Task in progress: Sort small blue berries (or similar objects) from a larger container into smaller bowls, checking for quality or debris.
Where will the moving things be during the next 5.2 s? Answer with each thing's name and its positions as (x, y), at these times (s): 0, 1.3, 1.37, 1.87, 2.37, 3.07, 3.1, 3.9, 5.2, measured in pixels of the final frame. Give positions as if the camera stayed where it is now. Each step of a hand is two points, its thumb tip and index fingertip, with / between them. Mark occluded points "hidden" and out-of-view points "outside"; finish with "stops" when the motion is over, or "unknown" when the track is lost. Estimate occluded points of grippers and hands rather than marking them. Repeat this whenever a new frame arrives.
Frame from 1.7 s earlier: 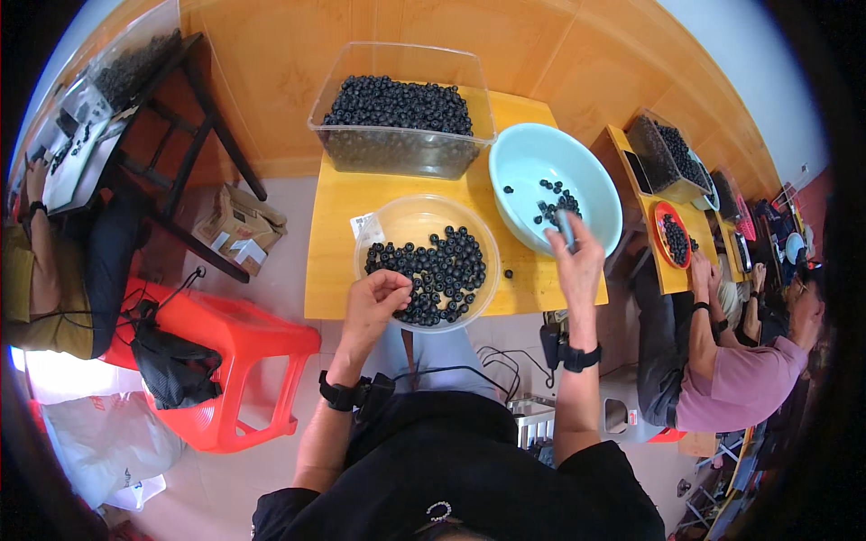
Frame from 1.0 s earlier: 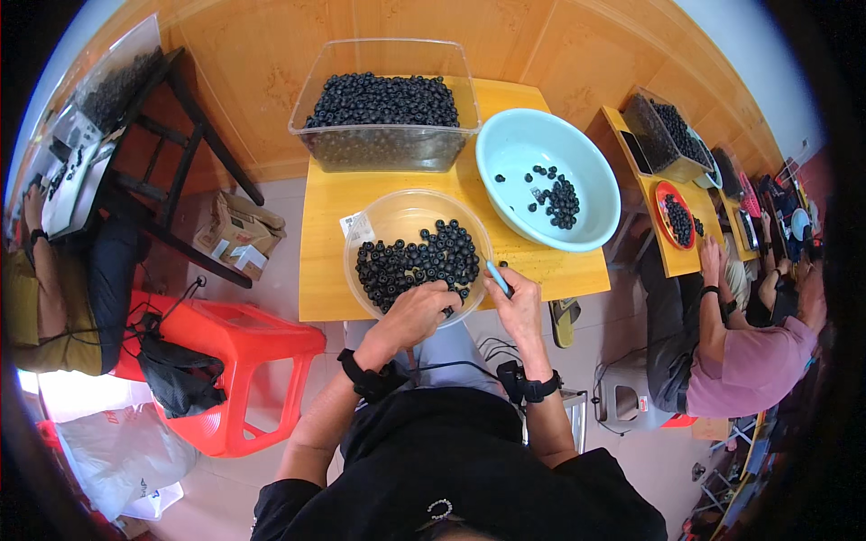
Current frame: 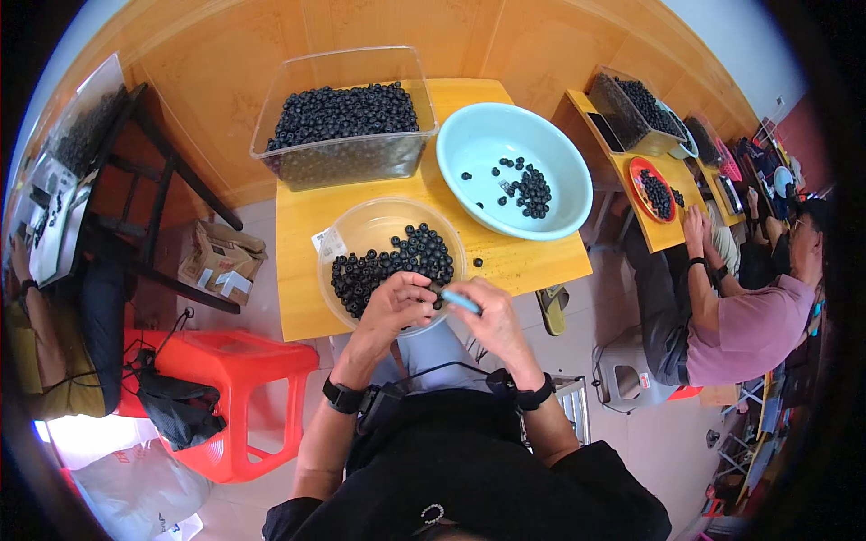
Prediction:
small knife with light blue handle: (457, 299) (487, 279) (487, 278) (502, 275) (433, 294) (424, 306) (424, 307) (434, 272) (477, 263)
small dark round berry: (436, 296) hidden hidden hidden (499, 276) stops
small dark round berry: hidden hidden hidden (392, 287) (401, 294) (402, 295) (402, 295) (391, 315) hidden
left hand: (431, 310)/(430, 289) (432, 315)/(440, 306) (432, 313)/(440, 305) (388, 288)/(394, 277) (387, 296)/(395, 282) (388, 294)/(398, 281) (388, 295)/(398, 281) (379, 307)/(384, 299) (365, 298)/(361, 291)
right hand: (453, 309)/(450, 293) (485, 289)/(485, 279) (484, 288)/(485, 278) (494, 281)/(494, 270) (432, 301)/(427, 284) (426, 316)/(422, 295) (426, 316)/(422, 295) (440, 287)/(436, 268) (476, 269)/(478, 258)

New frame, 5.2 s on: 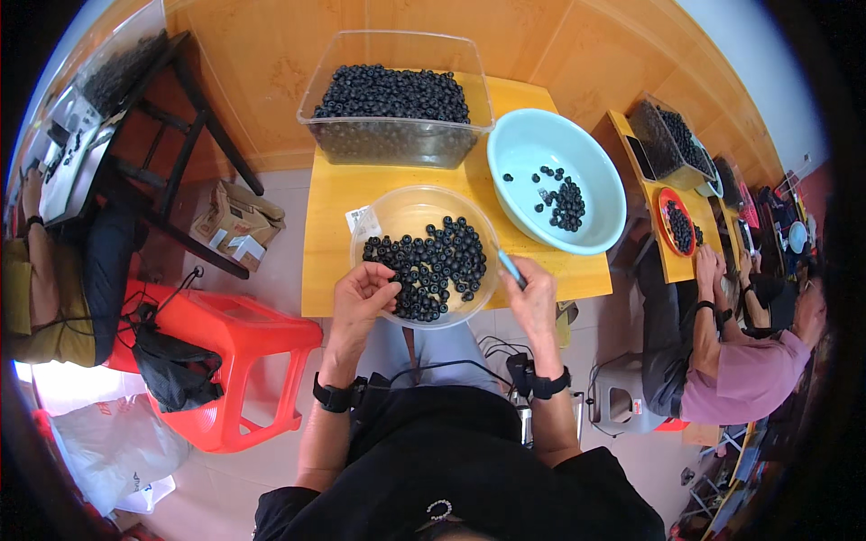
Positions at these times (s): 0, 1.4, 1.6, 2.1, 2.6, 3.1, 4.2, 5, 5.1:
small knife with light blue handle: (509, 265) (501, 286) (492, 284) (454, 301) (454, 302) (479, 267) (459, 305) (548, 223) (566, 212)
small dark round berry: hidden (389, 253) (387, 265) (432, 284) (434, 288) (430, 304) (439, 296) hidden hidden
left hand: (394, 284)/(390, 276) (386, 252)/(391, 247) (378, 262)/(386, 252) (418, 284)/(427, 272) (420, 286)/(428, 277) (419, 295)/(425, 289) (426, 294)/(431, 285) (375, 262)/(375, 252) (362, 262)/(363, 251)
right hand: (508, 271)/(510, 261) (495, 293)/(496, 283) (487, 292)/(487, 282) (453, 310)/(454, 293) (454, 309)/(456, 290) (479, 280)/(482, 268) (459, 316)/(461, 296) (532, 235)/(539, 219) (550, 221)/(560, 205)

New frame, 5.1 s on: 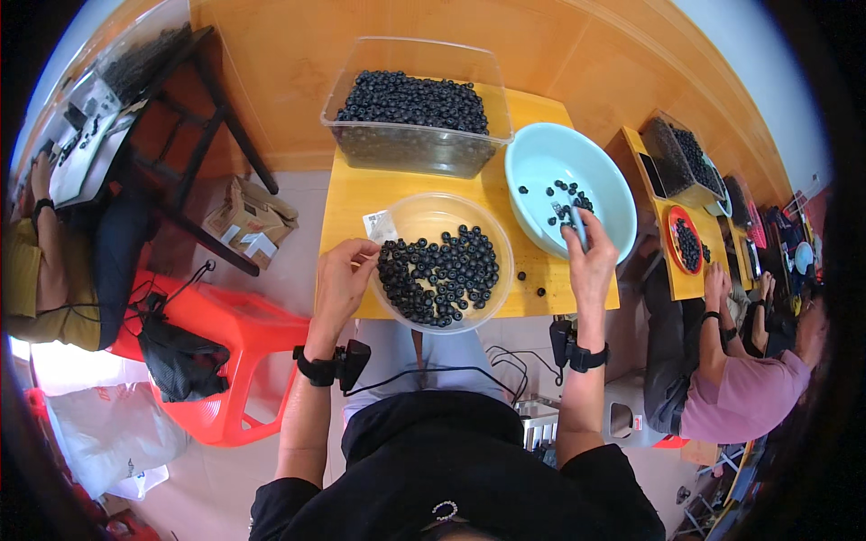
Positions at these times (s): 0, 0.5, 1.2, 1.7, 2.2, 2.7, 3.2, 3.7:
small knife with light blue handle: (578, 225) (526, 275) (468, 309) (464, 309) (463, 308) (493, 295) (489, 287) (551, 258)
small dark round berry: hidden hidden (434, 288) (442, 295) (444, 299) (449, 307) hidden hidden
left hand: (376, 264)/(378, 253) (387, 275)/(397, 265) (421, 279)/(433, 277) (430, 292)/(437, 283) (432, 295)/(437, 289) (439, 304)/(440, 296) (436, 297)/(434, 290) (396, 287)/(398, 282)
right hand: (563, 233)/(573, 217) (518, 279)/(521, 269) (463, 316)/(464, 299) (461, 317)/(462, 299) (462, 317)/(464, 298) (486, 299)/(488, 284) (479, 298)/(487, 282) (541, 263)/(549, 251)

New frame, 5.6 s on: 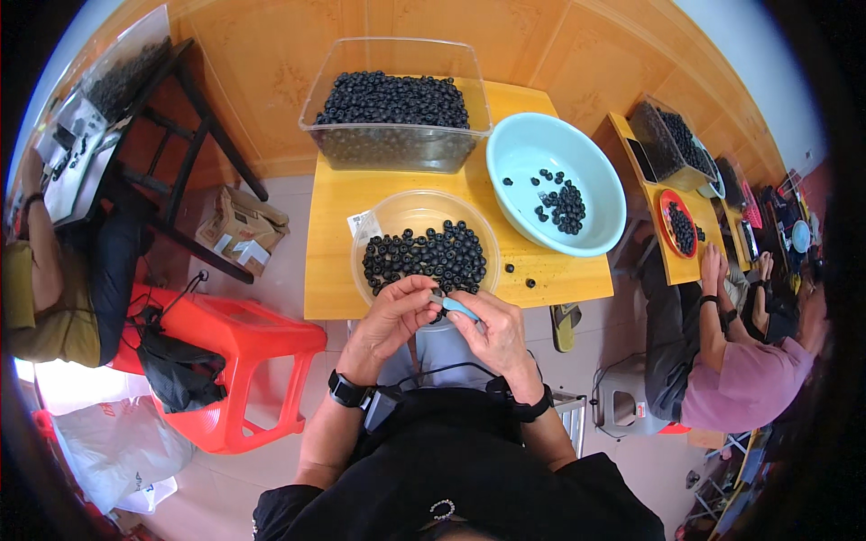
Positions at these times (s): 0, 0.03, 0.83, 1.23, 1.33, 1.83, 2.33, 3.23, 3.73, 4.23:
small knife with light blue handle: (456, 307) (456, 307) (464, 281) (471, 290) (456, 299) (559, 215) (503, 277) (477, 294) (450, 304) (451, 305)
left hand: (424, 293)/(431, 281) (423, 293)/(430, 281) (418, 300)/(423, 294) (425, 296)/(429, 287) (427, 300)/(430, 288) (396, 280)/(395, 273) (410, 302)/(407, 289) (417, 287)/(420, 275) (418, 294)/(422, 280) (419, 295)/(421, 286)
right hand: (452, 315)/(456, 297) (452, 316)/(456, 298) (466, 290)/(468, 277) (459, 301)/(463, 282) (445, 313)/(447, 290) (546, 225)/(555, 210) (496, 280)/(498, 270) (468, 301)/(469, 288) (446, 313)/(448, 298) (448, 314)/(450, 298)

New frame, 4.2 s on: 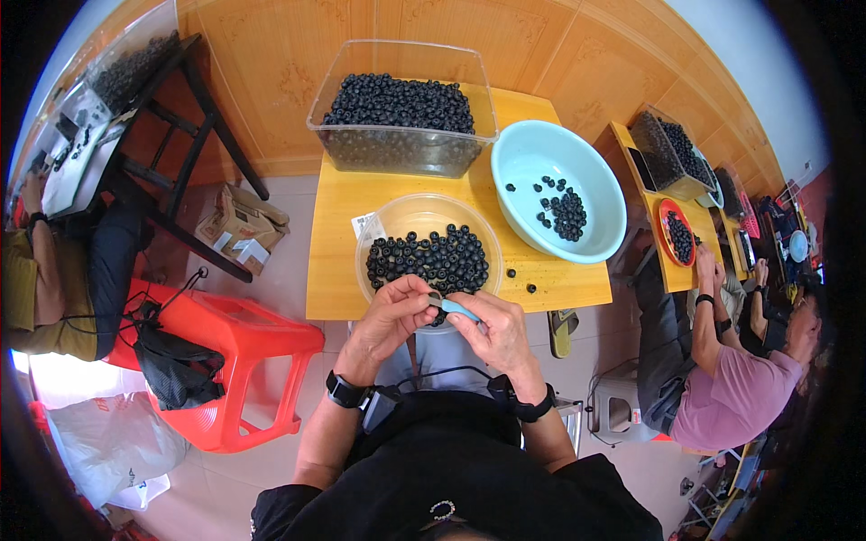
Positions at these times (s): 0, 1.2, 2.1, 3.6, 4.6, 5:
small knife with light blue handle: (455, 308) (450, 311) (501, 284) (451, 305) (474, 285) (454, 301)
right hand: (451, 317)/(454, 301) (443, 323)/(443, 305) (494, 288)/(497, 278) (449, 314)/(452, 296) (469, 289)/(470, 278) (438, 315)/(438, 300)

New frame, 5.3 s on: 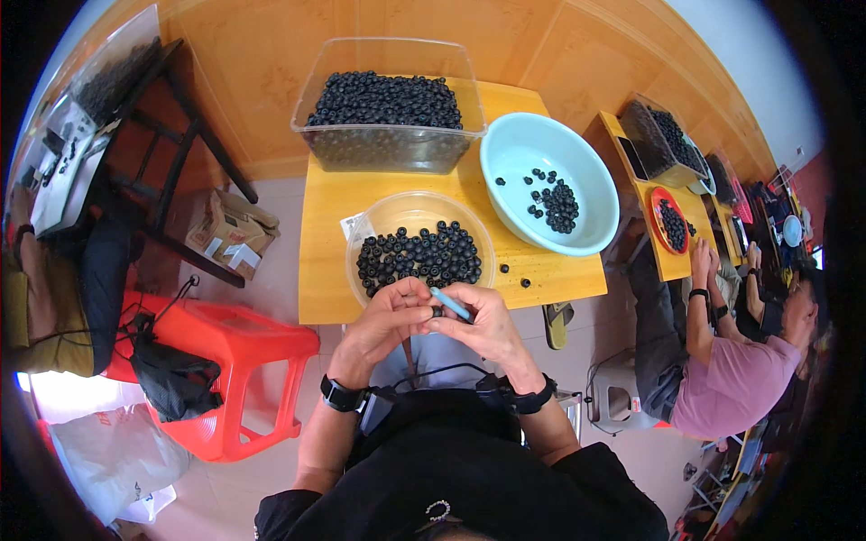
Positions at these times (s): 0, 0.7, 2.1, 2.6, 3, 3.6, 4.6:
small knife with light blue handle: (448, 302) (522, 253) (453, 305) (446, 303) (448, 286) (449, 302) (514, 267)
small dark round berry: hidden hidden (422, 289) (425, 292) (421, 297) (434, 308) hidden
left hand: (429, 308)/(425, 294) (428, 317)/(427, 304) (412, 289)/(420, 276) (414, 291)/(421, 280) (413, 295)/(417, 288) (423, 308)/(422, 292) (411, 311)/(415, 302)
right hand: (432, 322)/(431, 310) (515, 258)/(520, 244) (450, 312)/(449, 298) (447, 310)/(445, 295) (456, 291)/(456, 279) (431, 319)/(432, 299) (508, 270)/(513, 256)

